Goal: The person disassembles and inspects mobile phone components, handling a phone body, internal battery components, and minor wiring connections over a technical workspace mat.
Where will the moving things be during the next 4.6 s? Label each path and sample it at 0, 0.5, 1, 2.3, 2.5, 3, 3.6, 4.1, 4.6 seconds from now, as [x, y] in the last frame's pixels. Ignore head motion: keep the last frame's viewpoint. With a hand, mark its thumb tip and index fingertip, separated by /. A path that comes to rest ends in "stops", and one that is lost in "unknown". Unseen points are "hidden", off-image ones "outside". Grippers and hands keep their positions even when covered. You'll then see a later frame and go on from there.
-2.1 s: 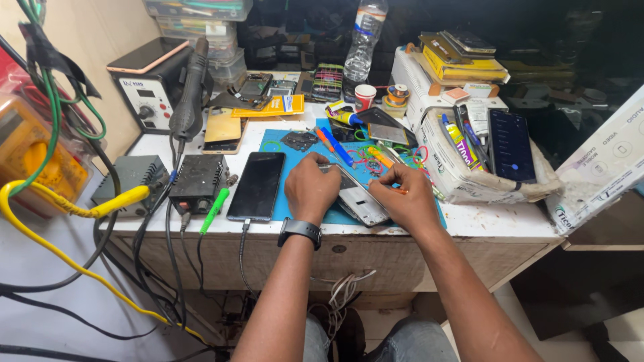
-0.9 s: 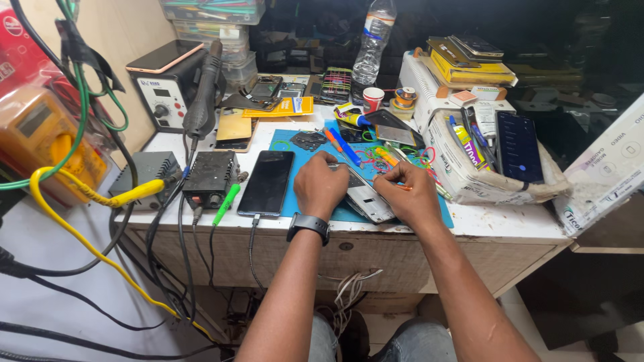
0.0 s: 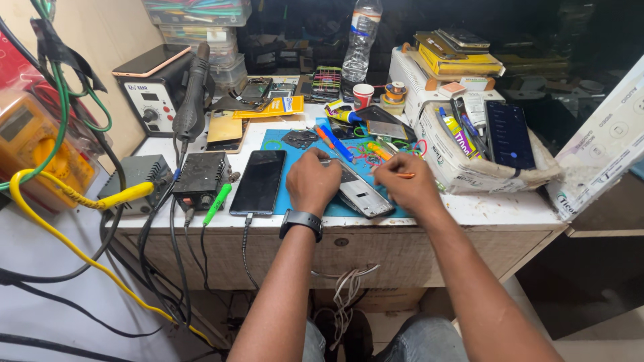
thin orange-handled tool: [399, 175] [411, 171] [403, 181] [426, 176] [412, 180] [405, 183] [399, 187] stops
left hand: [335, 161]/[325, 159] [337, 152]/[328, 144] [334, 152]/[325, 145] [342, 163]/[337, 155] [338, 163]/[332, 156] [335, 170]/[331, 166] stops
right hand: [375, 172]/[380, 176] [391, 159]/[391, 176] [381, 170]/[380, 165] [408, 151]/[393, 173] [390, 164]/[379, 171] [383, 178]/[384, 175] [377, 184]/[381, 188] stops

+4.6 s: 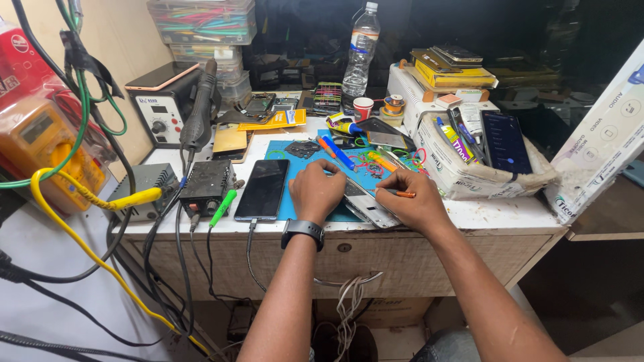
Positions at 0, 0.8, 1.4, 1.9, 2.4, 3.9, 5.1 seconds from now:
thin orange-handled tool: [401, 194] [400, 193] [402, 193] [396, 189] [393, 189] [393, 187] [389, 186]
right hand: [379, 192]/[381, 191] [377, 192]/[380, 192] [376, 190]/[379, 190] [374, 190]/[376, 187] [374, 190]/[376, 188] [369, 186]/[372, 185] [368, 185]/[370, 182]

